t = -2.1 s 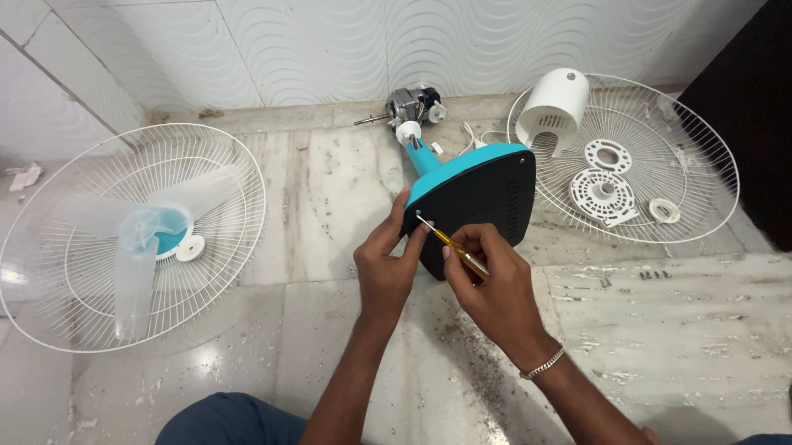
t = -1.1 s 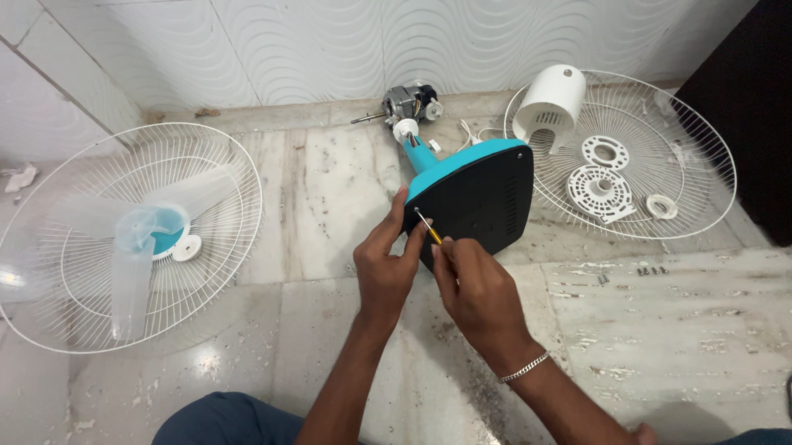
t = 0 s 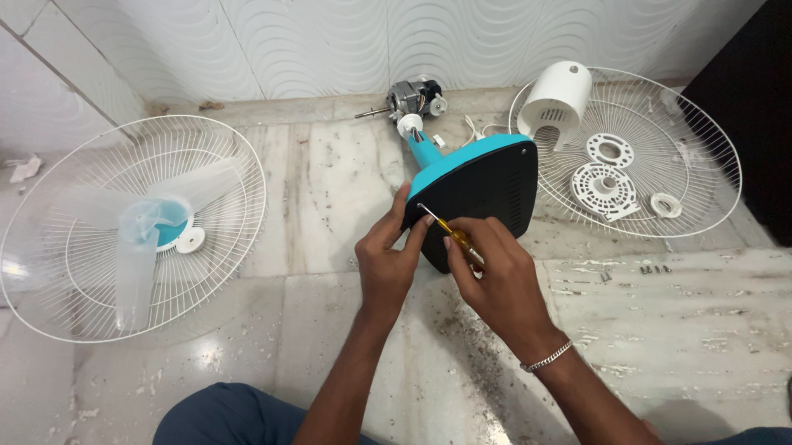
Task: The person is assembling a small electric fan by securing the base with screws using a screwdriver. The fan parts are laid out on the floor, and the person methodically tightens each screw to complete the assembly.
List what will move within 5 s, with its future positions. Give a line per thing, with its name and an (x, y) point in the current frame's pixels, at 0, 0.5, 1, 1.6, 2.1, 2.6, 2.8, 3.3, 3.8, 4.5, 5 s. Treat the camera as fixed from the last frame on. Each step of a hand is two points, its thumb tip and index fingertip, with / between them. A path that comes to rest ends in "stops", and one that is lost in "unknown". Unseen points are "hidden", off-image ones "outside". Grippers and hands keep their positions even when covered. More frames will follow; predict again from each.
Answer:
yellow-handled screwdriver: (455, 237) (455, 239) (453, 239) (451, 241) (449, 236) (464, 236) (461, 238) (452, 235) (454, 238) (474, 214) (470, 224)
right hand: (450, 246)/(454, 226) (448, 247)/(454, 227) (448, 249)/(452, 228) (442, 246)/(450, 236) (459, 232)/(453, 247) (457, 238)/(463, 225) (451, 241)/(458, 224) (446, 245)/(451, 231) (445, 237)/(448, 237) (483, 221)/(478, 219) (467, 229)/(467, 220)

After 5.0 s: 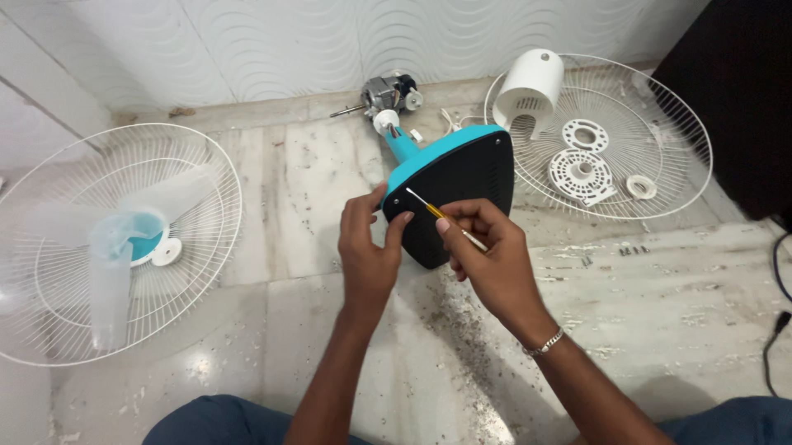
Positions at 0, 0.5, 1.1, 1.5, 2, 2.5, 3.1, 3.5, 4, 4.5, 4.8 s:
yellow-handled screwdriver: (445, 220) (454, 216) (434, 234) (433, 233) (429, 232) (420, 234) (421, 234) (422, 233) (426, 231) (419, 235) (424, 238)
right hand: (443, 225)/(443, 217) (450, 225)/(451, 207) (429, 242)/(435, 227) (429, 243)/(433, 225) (428, 245)/(431, 229) (414, 243)/(425, 238) (420, 232)/(422, 245) (430, 228)/(428, 244) (421, 234)/(430, 235) (430, 230)/(427, 244) (436, 230)/(427, 242)

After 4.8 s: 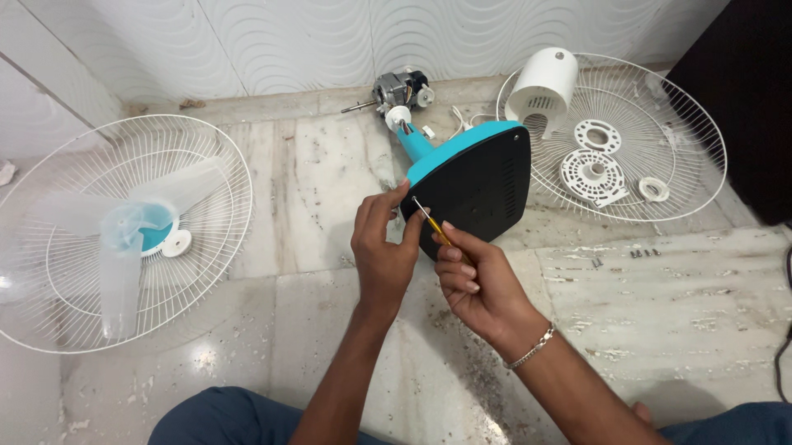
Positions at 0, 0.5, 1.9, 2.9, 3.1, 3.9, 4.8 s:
yellow-handled screwdriver: (441, 234) (519, 201) (586, 312) stops
turquoise fan body with black base and motor: (459, 174) (462, 177) (464, 181) (405, 209) (422, 204) (404, 207) (422, 198)
small metal screw: (413, 199) (407, 282) stops
small metal screw: hidden hidden (612, 259) (598, 219) (566, 216) (550, 224) (500, 178)
left hand: (420, 213)/(406, 181) (425, 214)/(410, 184) (421, 215)/(405, 188) (375, 266)/(308, 220) (413, 250)/(361, 182) (453, 209)/(427, 171) (434, 176)/(407, 148)
right hand: (453, 226)/(443, 238) (527, 192)/(513, 204) (613, 265)/(617, 260) (595, 226)/(602, 220) (563, 224)/(568, 216) (549, 232)/(550, 223) (505, 174)/(498, 181)

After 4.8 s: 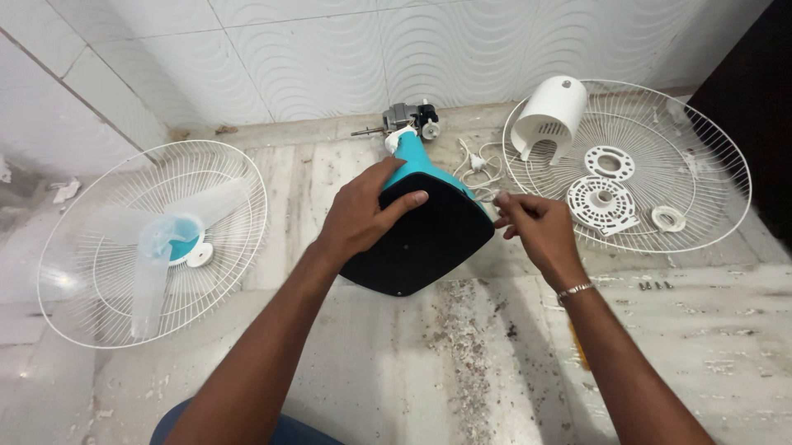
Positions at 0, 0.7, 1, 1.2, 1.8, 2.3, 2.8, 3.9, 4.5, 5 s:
small metal screw: (497, 200) (494, 172) (505, 179) (497, 202) hidden hidden (484, 193) (461, 190) stops
left hand: (424, 196)/(404, 169) (441, 202)/(418, 178) (436, 199)/(414, 179) (428, 196)/(408, 168) (425, 199)/(404, 172) (428, 198)/(406, 169) (443, 193)/(421, 169) (456, 199)/(431, 175) stops
right hand: (501, 196)/(497, 202) (502, 175)/(498, 177) (511, 183)/(504, 186) (504, 199)/(497, 206) (474, 239)/(476, 228) (478, 244)/(490, 230) (489, 204)/(484, 188) (468, 196)/(482, 181) (472, 194)/(482, 175) (467, 190)/(480, 186)

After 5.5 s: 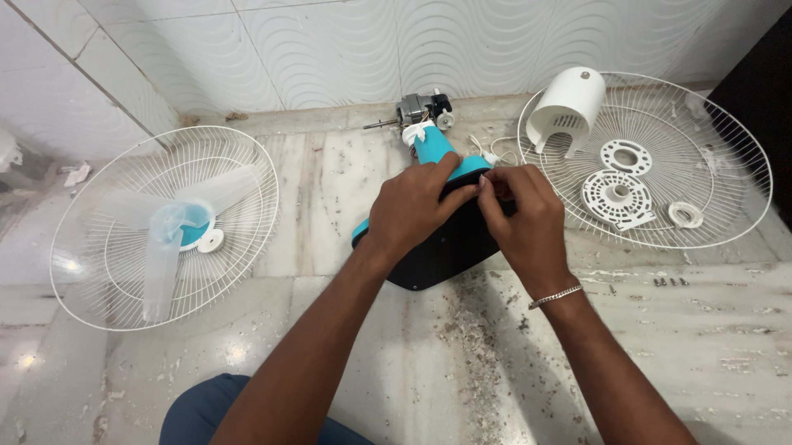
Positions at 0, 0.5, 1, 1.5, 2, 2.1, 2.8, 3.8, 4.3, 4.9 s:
yellow-handled screwdriver: (591, 331) (591, 331) (591, 331) (591, 331) (591, 331) (591, 331) (566, 222) (524, 214) (522, 218) (516, 218)
right hand: (482, 184)/(492, 178) (484, 182)/(495, 187) (484, 182)/(495, 179) (522, 167)/(518, 185) (577, 222)/(587, 226) (572, 256)/(588, 261) (561, 231)/(563, 223) (517, 219)/(523, 203) (513, 219)/(518, 204) (524, 208)/(500, 214)

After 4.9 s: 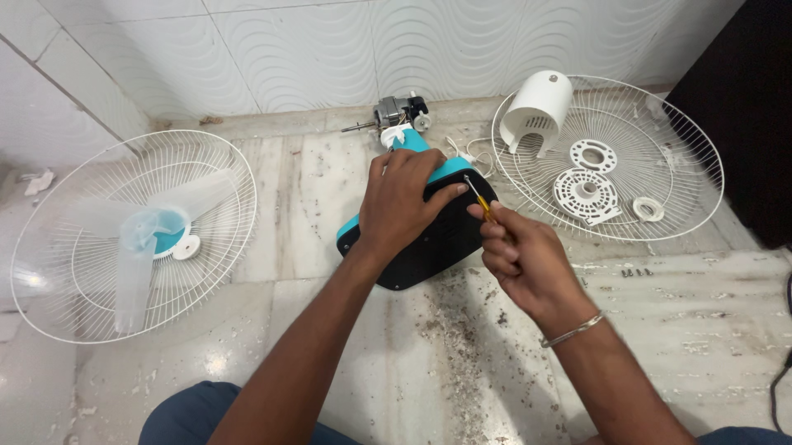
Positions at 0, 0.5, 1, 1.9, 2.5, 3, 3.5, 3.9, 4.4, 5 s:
yellow-handled screwdriver: (490, 215) (508, 200) (500, 210) (494, 211) (477, 211) (517, 187) (527, 177) (515, 183) (508, 186) (483, 204)
turquoise fan body with black base and motor: (418, 210) (418, 209) (417, 209) (418, 210) (414, 212) (416, 204) (403, 198) (401, 205) (396, 222) (393, 220)
small metal screw: (467, 177) (466, 176) (465, 177) (462, 177) (453, 176) (447, 164) stops
left hand: (465, 189)/(443, 167) (465, 189)/(441, 164) (464, 189)/(439, 167) (464, 189)/(439, 167) (459, 188)/(436, 166) (473, 189)/(443, 167) (459, 173)/(430, 164) (455, 182)/(425, 166) (445, 202)/(420, 184) (427, 192)/(402, 178)
right hand: (498, 206)/(475, 212) (514, 196)/(496, 205) (491, 213)/(498, 201) (486, 211)/(491, 199) (489, 207)/(466, 219) (526, 177)/(502, 195) (532, 183)/(518, 183) (519, 193)/(516, 178) (497, 186)/(493, 175) (479, 207)/(478, 189)

